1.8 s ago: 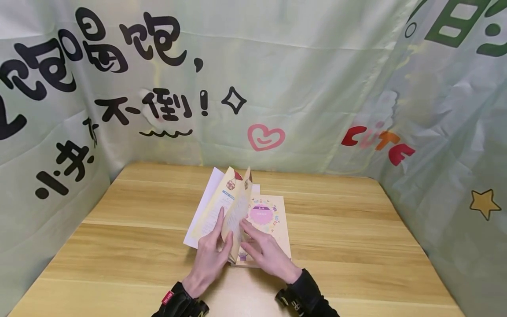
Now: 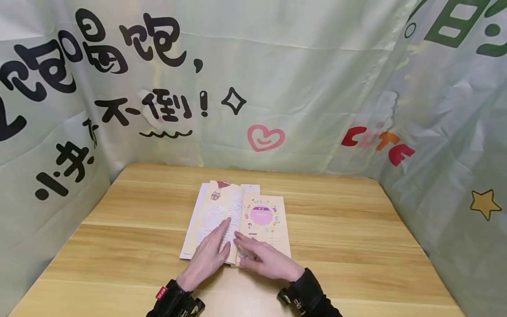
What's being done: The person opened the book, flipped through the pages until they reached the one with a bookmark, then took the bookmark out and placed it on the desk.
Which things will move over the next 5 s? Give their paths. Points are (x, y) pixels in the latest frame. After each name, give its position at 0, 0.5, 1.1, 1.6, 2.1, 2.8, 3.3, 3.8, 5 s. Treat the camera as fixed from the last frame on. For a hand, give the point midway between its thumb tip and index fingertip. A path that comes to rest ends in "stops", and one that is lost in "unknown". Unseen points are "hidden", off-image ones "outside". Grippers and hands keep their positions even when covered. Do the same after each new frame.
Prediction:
left hand: (234, 232) (240, 240) (246, 247) (249, 256) unknown
right hand: (241, 251) (254, 258) (261, 260) (263, 264) (263, 263) (264, 259) (265, 250) (267, 240) (262, 225)

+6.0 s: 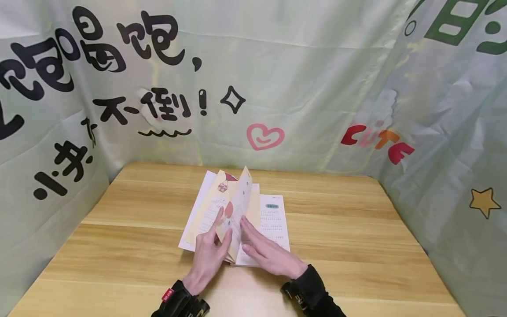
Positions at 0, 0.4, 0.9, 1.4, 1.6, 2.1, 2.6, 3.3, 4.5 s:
left hand: (231, 222) (220, 216) (213, 213) (217, 219) (225, 223) (231, 229) (233, 233) stops
right hand: (246, 235) (243, 239) (240, 245) (238, 248) (238, 249) (244, 240) (259, 223) (264, 215) (267, 212)

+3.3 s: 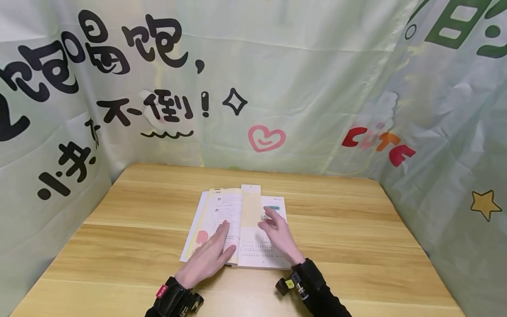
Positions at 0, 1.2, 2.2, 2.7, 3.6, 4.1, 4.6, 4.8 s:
beige and white paper bookmark: (251, 210) (251, 210) (251, 211) (251, 211) (257, 211) (267, 211) (276, 210) (281, 210)
right hand: (266, 216) (269, 213) (261, 213) (259, 213) (267, 213) (277, 213) (286, 212) (291, 213)

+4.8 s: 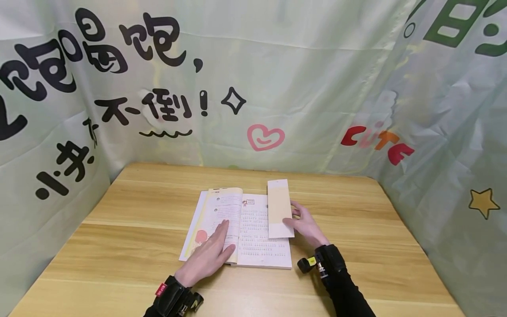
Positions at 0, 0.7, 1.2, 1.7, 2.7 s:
beige and white paper bookmark: (280, 209) (295, 209) (300, 211) stops
right hand: (290, 212) (305, 214) (311, 214) (311, 215) (317, 214)

